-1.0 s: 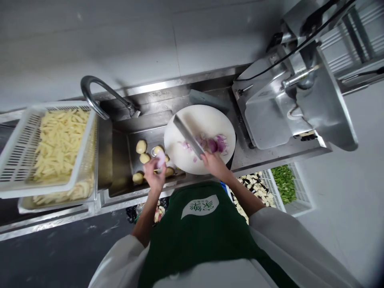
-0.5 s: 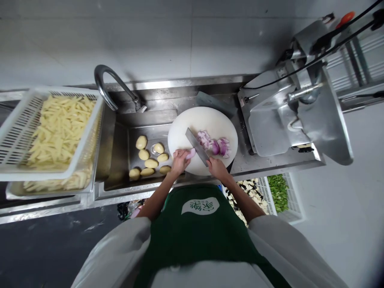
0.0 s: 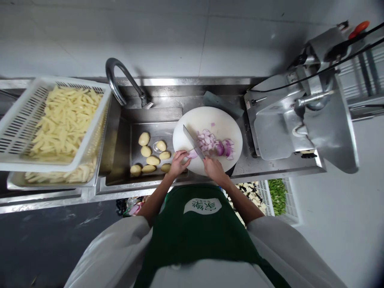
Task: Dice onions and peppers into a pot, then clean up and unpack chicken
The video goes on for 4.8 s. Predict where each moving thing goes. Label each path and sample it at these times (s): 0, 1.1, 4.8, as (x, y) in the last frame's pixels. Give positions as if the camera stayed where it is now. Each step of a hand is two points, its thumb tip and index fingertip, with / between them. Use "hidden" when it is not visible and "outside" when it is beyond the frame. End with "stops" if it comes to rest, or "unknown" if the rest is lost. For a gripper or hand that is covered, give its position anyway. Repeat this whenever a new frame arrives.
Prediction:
steel cleaver with black handle: (194, 143) (201, 148) (229, 126)
right hand: (204, 161)/(205, 162) (216, 166)/(217, 159) (234, 140)/(236, 134)

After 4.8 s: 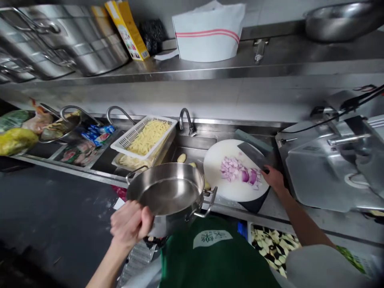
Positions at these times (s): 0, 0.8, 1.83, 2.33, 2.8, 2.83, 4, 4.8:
two-handled steel pot: hidden (178, 182) (176, 199) (183, 187) (185, 196) (186, 197) hidden (197, 203)
right hand: (260, 171)/(263, 166) (265, 172)/(264, 170) (195, 194)/(198, 198) (202, 195)/(201, 191) (204, 203)/(201, 198) (204, 204)/(202, 200) (242, 199)/(240, 197) (275, 181)/(275, 175)

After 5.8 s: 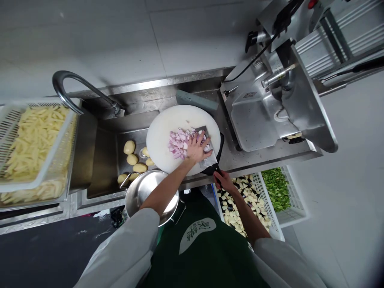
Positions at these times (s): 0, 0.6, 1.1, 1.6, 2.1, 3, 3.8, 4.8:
steel cleaver with black handle: (207, 150) (197, 166) (183, 168) (218, 151) (195, 153) (152, 188) (209, 143) (156, 179)
pile of diced red onion: (187, 143) (180, 150) (141, 201) (141, 206) (141, 206) (143, 197) (156, 202) (146, 196)
left hand: (212, 151)/(210, 138) (195, 163)/(193, 153) (159, 194)/(160, 193) (184, 164)/(174, 143) (200, 151)/(193, 141) (153, 199)/(152, 196) (187, 151)/(178, 132) (157, 173)/(153, 167)
right hand: (215, 172)/(216, 177) (209, 191)/(215, 197) (206, 191)/(213, 196) (225, 172)/(227, 177) (199, 175)/(203, 181) (187, 201)/(195, 204) (220, 164)/(224, 170) (184, 197)/(192, 199)

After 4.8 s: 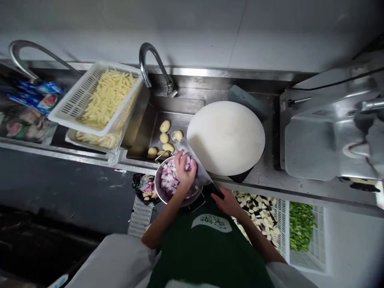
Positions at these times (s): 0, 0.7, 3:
steel cleaver with black handle: (197, 167) (232, 143) (224, 147)
pile of diced red onion: (175, 176) (181, 177) (181, 184)
left hand: (194, 161)/(192, 154) (190, 174)/(192, 170) (166, 170)/(171, 169)
right hand: (212, 193)/(218, 198) (249, 167)/(252, 164) (191, 188)/(191, 189)

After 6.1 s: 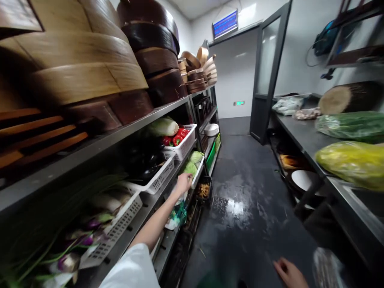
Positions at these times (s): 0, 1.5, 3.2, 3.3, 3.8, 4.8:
left hand: (189, 178)/(192, 176) (196, 125)/(191, 128) unknown
right hand: (261, 242)/(270, 252) (192, 121)/(186, 116) unknown

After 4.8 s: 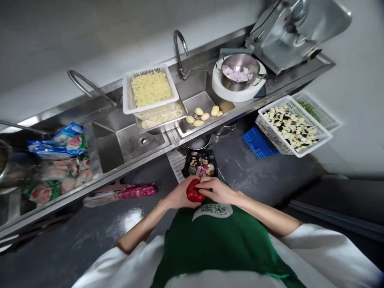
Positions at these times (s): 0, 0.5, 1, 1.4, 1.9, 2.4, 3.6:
red bell pepper: (195, 191) (222, 190) (248, 181) (251, 181) (244, 181) (231, 176) (222, 179)
left hand: (200, 204)/(201, 180) (226, 206)/(224, 170) (258, 195)/(239, 161) (263, 197)/(247, 171) (254, 187)/(240, 170) (236, 175)/(221, 169) (225, 180)/(214, 172)
right hand: (199, 190)/(194, 191) (227, 193)/(232, 192) unknown

